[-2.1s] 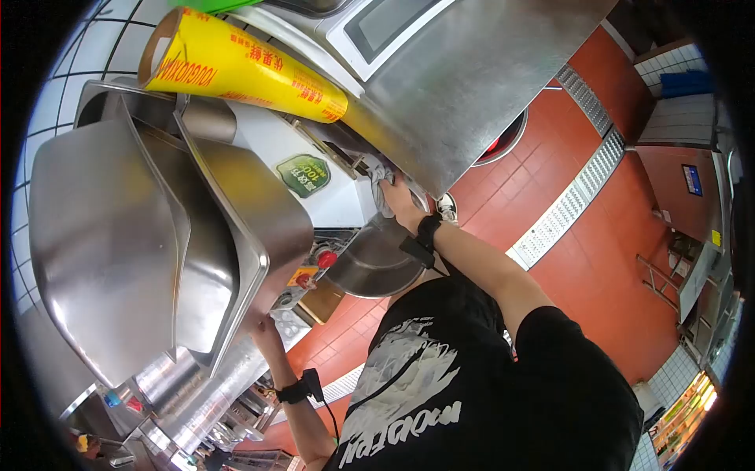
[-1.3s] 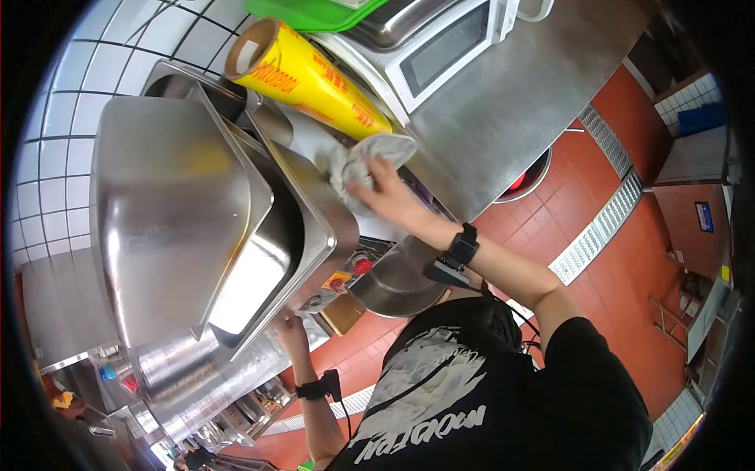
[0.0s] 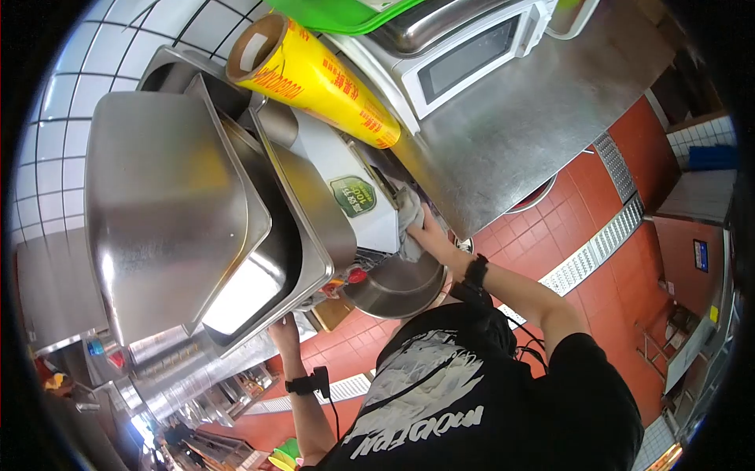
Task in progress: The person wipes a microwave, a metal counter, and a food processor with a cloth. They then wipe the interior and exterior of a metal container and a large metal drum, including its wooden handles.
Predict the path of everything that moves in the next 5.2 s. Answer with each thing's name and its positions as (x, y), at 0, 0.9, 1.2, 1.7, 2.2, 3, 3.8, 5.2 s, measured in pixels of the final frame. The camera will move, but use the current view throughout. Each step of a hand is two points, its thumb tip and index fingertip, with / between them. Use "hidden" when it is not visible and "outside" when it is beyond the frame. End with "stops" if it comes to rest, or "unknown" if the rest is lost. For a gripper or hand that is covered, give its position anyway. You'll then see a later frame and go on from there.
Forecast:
grey cleaning cloth: (409, 219) (402, 258) (341, 294) (397, 253) (330, 300) (289, 303) (262, 311) (202, 180)
left hand: (285, 310)/(279, 302) (280, 319)/(279, 315) (280, 320)/(278, 314) (281, 318)/(272, 299) (278, 321)/(271, 298) (288, 306)/(297, 299) (271, 321)/(258, 308) (206, 188)/(191, 179)
right hand: (406, 229)/(408, 209) (401, 249)/(410, 232) (346, 287)/(354, 273) (401, 254)/(423, 243) (329, 305)/(330, 294) (301, 345)/(285, 331) (334, 325)/(328, 318) (375, 280)/(375, 262)

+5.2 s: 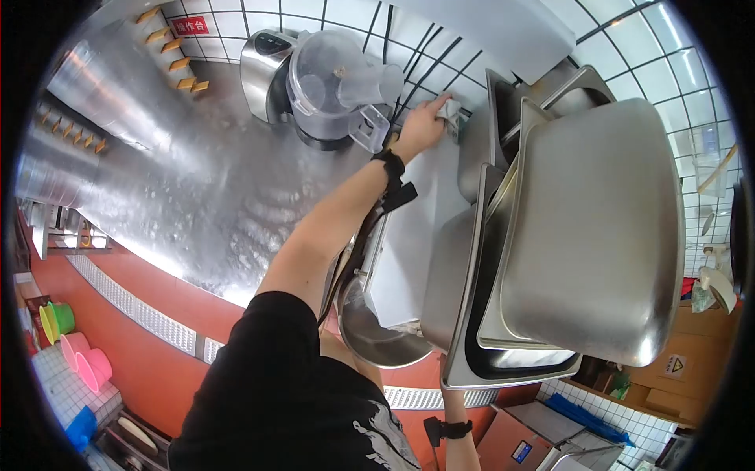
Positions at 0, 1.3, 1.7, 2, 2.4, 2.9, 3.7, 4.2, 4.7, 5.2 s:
grey cleaning cloth: (451, 114) (363, 251) (362, 241) (407, 174) (403, 142) (404, 176) (446, 257) (455, 371) (457, 383) (498, 407)
left hand: (439, 120)/(444, 92) (363, 259)/(366, 241) (354, 254)/(356, 234) (397, 187)/(397, 154) (406, 151)/(388, 137) (407, 187)/(400, 160) (449, 278)/(447, 240) (454, 375)/(457, 370) (459, 400)/(452, 376) (486, 422)/(511, 417)
right hand: (451, 348)/(463, 337) (452, 344)/(460, 334) (452, 344)/(461, 334) (455, 344)/(464, 335) (456, 369)/(463, 360) (451, 339)/(459, 330) (534, 377)/(546, 359) (529, 378)/(546, 369) (471, 426)/(501, 416) (477, 414)/(493, 424)

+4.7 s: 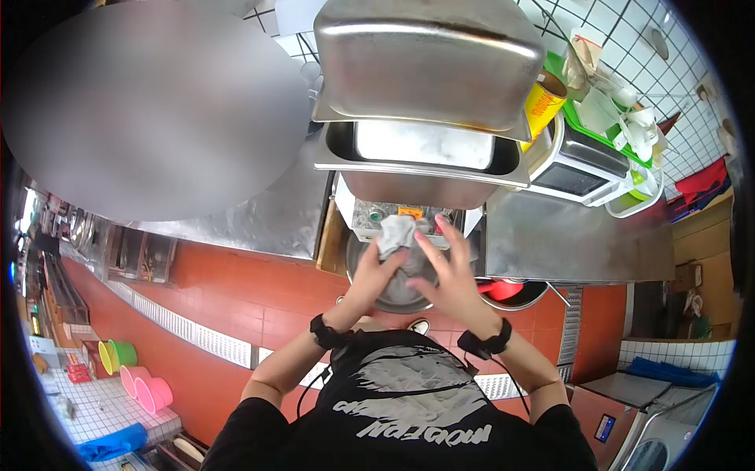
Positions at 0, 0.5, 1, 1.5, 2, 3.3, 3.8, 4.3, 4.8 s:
grey cleaning cloth: (396, 237) (400, 209) (460, 211) (452, 209) (517, 176) (551, 187) (368, 135) (460, 71) (363, 90)
left hand: (401, 253)/(397, 238) (340, 179)/(357, 164) (342, 173)/(366, 159) (345, 174)/(372, 161) (324, 144)/(319, 124) (328, 153)/(321, 148) (330, 145)/(331, 141) (301, 97)/(307, 88) (316, 88)/(331, 75)
right hand: (415, 276)/(421, 233) (394, 235)/(391, 221) (457, 214)/(473, 200) (429, 220)/(458, 212) (503, 197)/(524, 181) (549, 197)/(553, 178) (360, 181)/(352, 131) (471, 113)/(456, 52) (375, 139)/(341, 119)

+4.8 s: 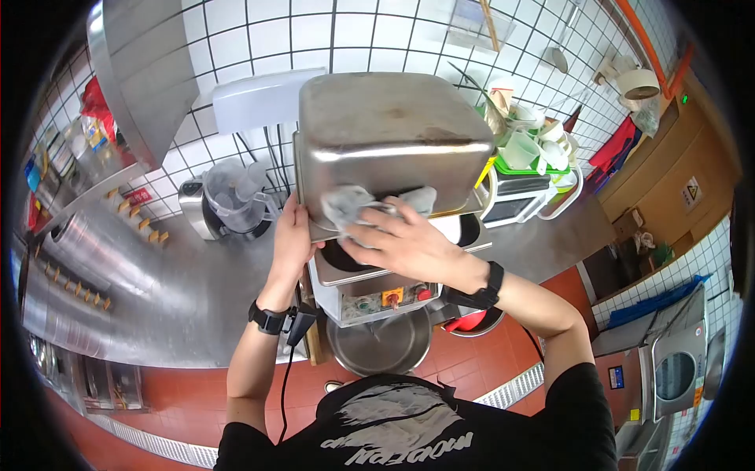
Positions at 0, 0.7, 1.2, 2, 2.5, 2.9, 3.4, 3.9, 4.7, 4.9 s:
grey cleaning cloth: (366, 208) (343, 266) (247, 171) (289, 110) (301, 169) (345, 321) (410, 266) (537, 129) (455, 108) (494, 145)
left hand: (300, 204)/(307, 187) (313, 275)/(279, 228) (235, 172)/(208, 152) (275, 102)/(257, 94) (296, 168)/(282, 140) (353, 305)/(360, 270) (403, 283)/(389, 233) (447, 148)/(440, 112) (447, 162)/(426, 115) (440, 160)/(427, 117)
right hand: (385, 251)/(355, 241) (345, 264)/(357, 231) (387, 115)/(379, 94) (392, 118)/(380, 107) (392, 120)/(379, 109) (394, 125)/(380, 108) (387, 323)/(407, 262) (526, 135)/(548, 111) (462, 84)/(455, 83) (492, 134)/(499, 114)

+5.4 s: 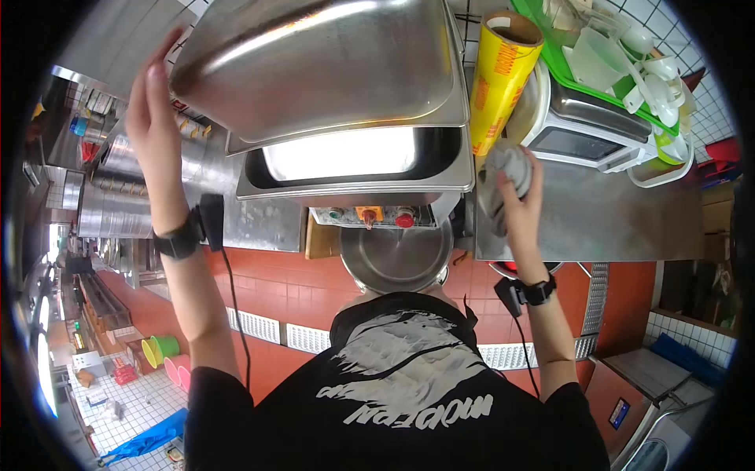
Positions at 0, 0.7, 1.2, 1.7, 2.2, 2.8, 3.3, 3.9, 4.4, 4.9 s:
grey cleaning cloth: (504, 179) (436, 242) (352, 289) (339, 222) (385, 290) (444, 294) (451, 255) (441, 272) (440, 269) (450, 285)
left hand: (164, 72)/(179, 37) (301, 241)/(309, 232) (272, 242)/(280, 237) (261, 279)/(268, 276) (348, 292)/(354, 289) (406, 294)/(411, 283) (398, 299)/(398, 289) (389, 298)/(404, 285) stops
right hand: (497, 177)/(518, 148) (436, 241)/(458, 221) (346, 286)/(365, 272) (336, 232)/(334, 216) (375, 305)/(371, 297) (439, 297)/(458, 293) (451, 252)/(461, 246) (441, 269)/(451, 265) (439, 267)/(447, 268) (450, 282)/(456, 275)

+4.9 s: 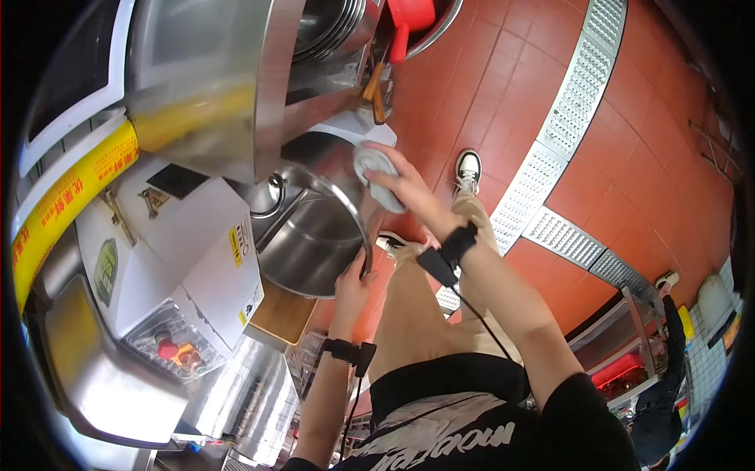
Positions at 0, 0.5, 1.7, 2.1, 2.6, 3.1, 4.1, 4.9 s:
grey cleaning cloth: (377, 177) (374, 287) (330, 277) (340, 293) (392, 210) (395, 252) (266, 380) (214, 346)
left hand: (375, 274)/(363, 248) (337, 306)/(320, 288) (327, 321)/(327, 298) (322, 322)/(322, 299) (329, 321)/(319, 295) (328, 321)/(322, 292) (281, 396)/(273, 385) (269, 390)/(260, 385)
right hand: (368, 178)/(366, 155) (368, 264)/(378, 255) (337, 258)/(334, 250) (343, 280)/(332, 274) (387, 238)/(395, 208) (395, 246)/(395, 223) (277, 386)/(254, 372) (219, 347)/(200, 339)

